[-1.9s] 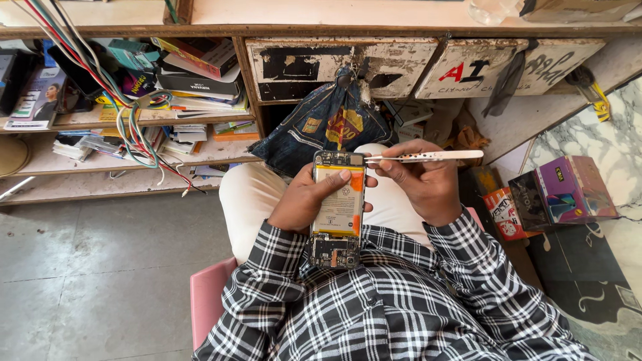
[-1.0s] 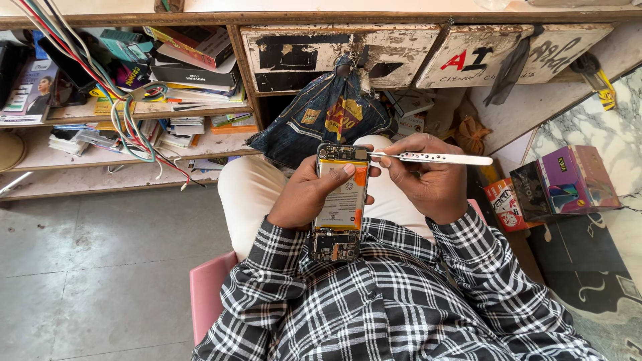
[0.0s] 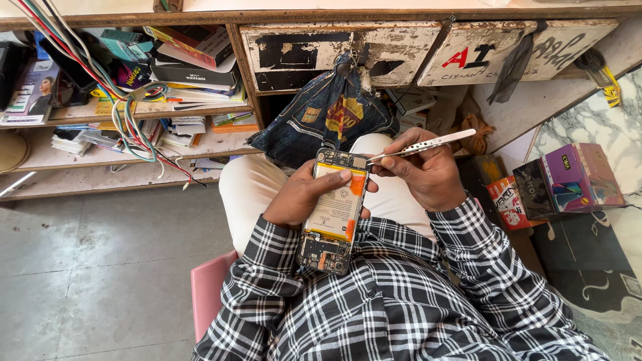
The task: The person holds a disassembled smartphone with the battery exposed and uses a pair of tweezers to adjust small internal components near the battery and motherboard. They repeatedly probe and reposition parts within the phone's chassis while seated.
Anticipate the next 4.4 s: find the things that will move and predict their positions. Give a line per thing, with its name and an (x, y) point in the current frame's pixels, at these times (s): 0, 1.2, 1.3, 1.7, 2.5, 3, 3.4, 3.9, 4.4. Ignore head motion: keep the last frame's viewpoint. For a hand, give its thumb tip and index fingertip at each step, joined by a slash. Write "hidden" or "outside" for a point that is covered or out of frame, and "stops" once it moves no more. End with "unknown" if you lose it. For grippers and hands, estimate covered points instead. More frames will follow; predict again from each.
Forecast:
metal tweezers: (422, 145) (417, 162) (421, 159) (428, 158) (432, 162) (432, 161) (444, 159) (417, 176) (412, 176)
left hand: (345, 171)/(365, 165) (343, 169)/(356, 165) (341, 169)/(356, 163) (343, 170)/(361, 160) (351, 171)/(373, 163) (348, 166)/(370, 158) (350, 163)/(368, 152) (350, 165)/(358, 165) (349, 168)/(347, 167)
right hand: (389, 160)/(390, 153) (374, 165)/(376, 158) (374, 166)/(378, 159) (382, 165)/(391, 159) (394, 166)/(401, 158) (393, 164)/(400, 154) (431, 135)/(395, 143) (374, 171)/(373, 141) (373, 171)/(372, 150)

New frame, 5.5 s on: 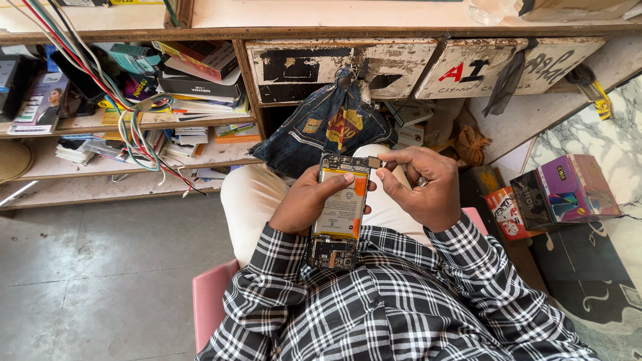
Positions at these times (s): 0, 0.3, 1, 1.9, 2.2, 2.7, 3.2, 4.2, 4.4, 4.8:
metal tweezers: (421, 182) (418, 184) (419, 184) (410, 179) (409, 180) stops
left hand: (350, 174)/(359, 174) (349, 172)/(358, 176) (348, 171)/(362, 174) (349, 164)/(361, 168) (350, 164)/(358, 166) (350, 164)/(361, 167) (354, 162)/(362, 167) (351, 163)/(363, 166) stops
right hand: (381, 174)/(384, 155) (378, 178)/(381, 159) (379, 178)/(380, 160) (371, 173)/(373, 154) (372, 174)/(374, 155) (373, 175)/(374, 156) (375, 172)/(379, 156) (371, 173)/(373, 154) stops

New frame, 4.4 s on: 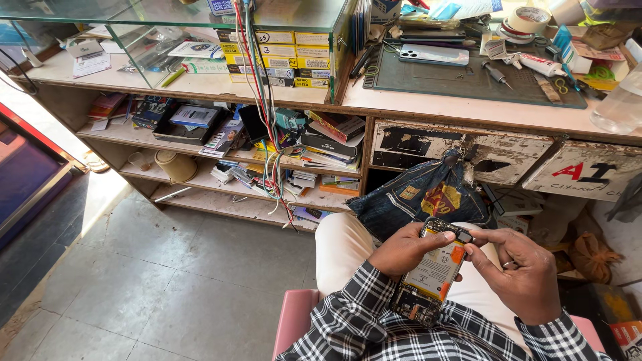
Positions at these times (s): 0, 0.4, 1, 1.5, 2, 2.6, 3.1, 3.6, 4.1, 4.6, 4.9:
opened smartphone with exposed battery: (431, 273) (431, 272) (424, 269) (429, 273) (429, 274) (433, 276) (434, 271) (431, 272) (414, 266) (419, 252) (418, 298)
metal tweezers: (511, 265) (509, 264) (569, 250) (519, 257) (514, 258) (515, 252) (516, 253) (515, 255) (497, 317) (477, 227) (337, 258)
small black phone speaker module: (461, 235) (461, 234) (452, 231) (457, 237) (458, 239) (460, 238) (462, 235) (462, 235) (449, 223) (438, 208) hidden
left hand: (451, 235)/(462, 242) (450, 234)/(460, 241) (443, 232)/(453, 241) (444, 235)/(450, 244) (448, 239)/(456, 249) (451, 239)/(460, 245) (452, 236)/(463, 242) (455, 237)/(463, 247) (437, 224)/(445, 228) (427, 210)/(439, 216) (433, 224)/(442, 225)
right hand: (471, 250)/(477, 232) (470, 251)/(474, 230) (545, 234)/(494, 225) (473, 254)/(472, 227) (466, 256)/(468, 230) (469, 255)/(469, 229) (474, 252)/(472, 226) (471, 253)/(471, 228) (434, 296)/(408, 232) (435, 205)/(424, 178) (316, 235)/(263, 172)

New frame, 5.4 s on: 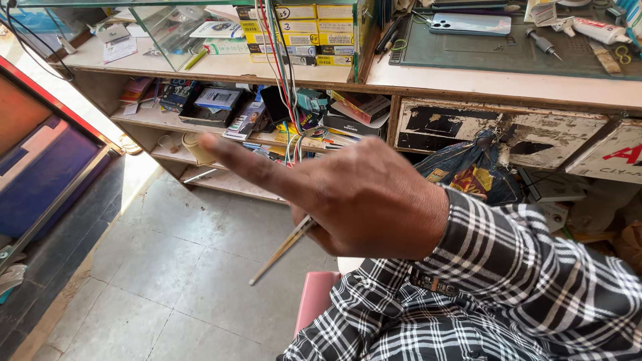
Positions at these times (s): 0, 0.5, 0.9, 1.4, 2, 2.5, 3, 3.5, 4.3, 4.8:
opened smartphone with exposed battery: (433, 283) (430, 279) (436, 262) (438, 227) (437, 225) (437, 230) (436, 235) (428, 238) (437, 240) (439, 231)
metal tweezers: (286, 247) (262, 228) (343, 214) (454, 167) (455, 179) (479, 176) (561, 102) (550, 40) (553, 160) (536, 159)
small black phone speaker module: hidden hidden hidden hidden hidden (474, 180) (544, 103) (540, 84) (534, 54) (534, 54)
left hand: (448, 199)/(457, 197) (444, 183)/(451, 178) (439, 179)/(445, 171) (441, 184)/(453, 184) (434, 183)/(446, 184) (442, 189)/(457, 192) (441, 194)/(454, 196) (432, 198)/(445, 203) (443, 201)/(455, 204) (446, 190)/(460, 191)
right hand: (300, 193)/(227, 140) (273, 166)/(202, 114) (364, 193)/(326, 165) (443, 169)/(436, 143) (448, 188)/(446, 171) (460, 179)/(465, 168) (545, 108)/(559, 98) (535, 51)/(544, 43) (569, 140)/(512, 157) (511, 149)/(500, 141)

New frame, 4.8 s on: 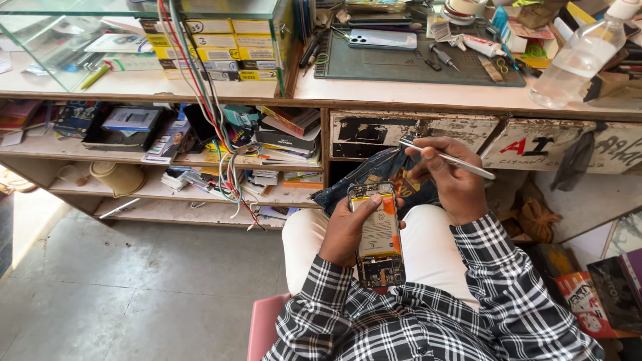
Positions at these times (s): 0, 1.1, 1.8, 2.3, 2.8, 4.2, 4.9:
metal tweezers: (447, 158) (423, 190) (425, 190) (425, 189) (426, 189) (425, 192) (430, 191)
left hand: (377, 196)/(390, 194) (379, 200)/(388, 195) (381, 199)/(389, 194) (377, 198)/(390, 193) (372, 203)/(389, 192) (363, 194)/(397, 197) (376, 198)/(396, 193)
right hand: (427, 152)/(417, 144) (399, 192)/(393, 175) (401, 192)/(394, 177) (402, 192)/(395, 176) (402, 192)/(395, 176) (404, 192)/(397, 179) (411, 186)/(402, 174)

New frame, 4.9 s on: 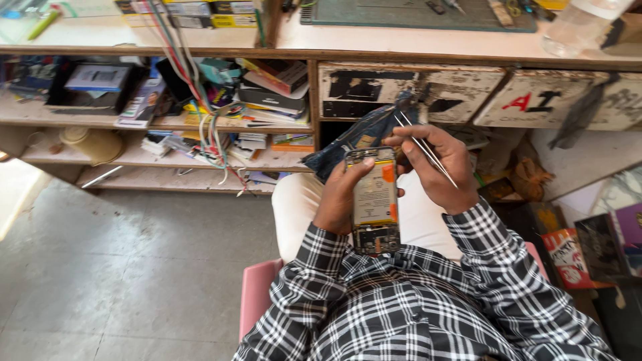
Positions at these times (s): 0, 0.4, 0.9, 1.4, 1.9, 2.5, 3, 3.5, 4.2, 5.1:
opened smartphone with exposed battery: (374, 201) (375, 202) (377, 205) (380, 206) (380, 207) (386, 215) (389, 221) (392, 228) (391, 235) (387, 235)
metal tweezers: (426, 149) (450, 148) (436, 157) (440, 157) (435, 162) (465, 149) (462, 141) (448, 148) (431, 148) (424, 149)
left hand: (369, 158)/(390, 153) (346, 148)/(393, 155) (356, 161)/(391, 142) (364, 170)/(391, 139) (366, 171)/(393, 139) (377, 179)/(405, 149) (385, 186)/(415, 156) (393, 195)/(414, 168) (397, 202)/(414, 181) (391, 200)/(409, 174)
right hand: (407, 144)/(397, 132) (427, 143)/(413, 124) (412, 150)/(402, 134) (416, 148)/(411, 127) (410, 157)/(405, 136) (425, 151)/(415, 139) (428, 153)/(419, 152) (415, 174)/(414, 170) (407, 171)/(408, 176) (400, 172)/(401, 178)

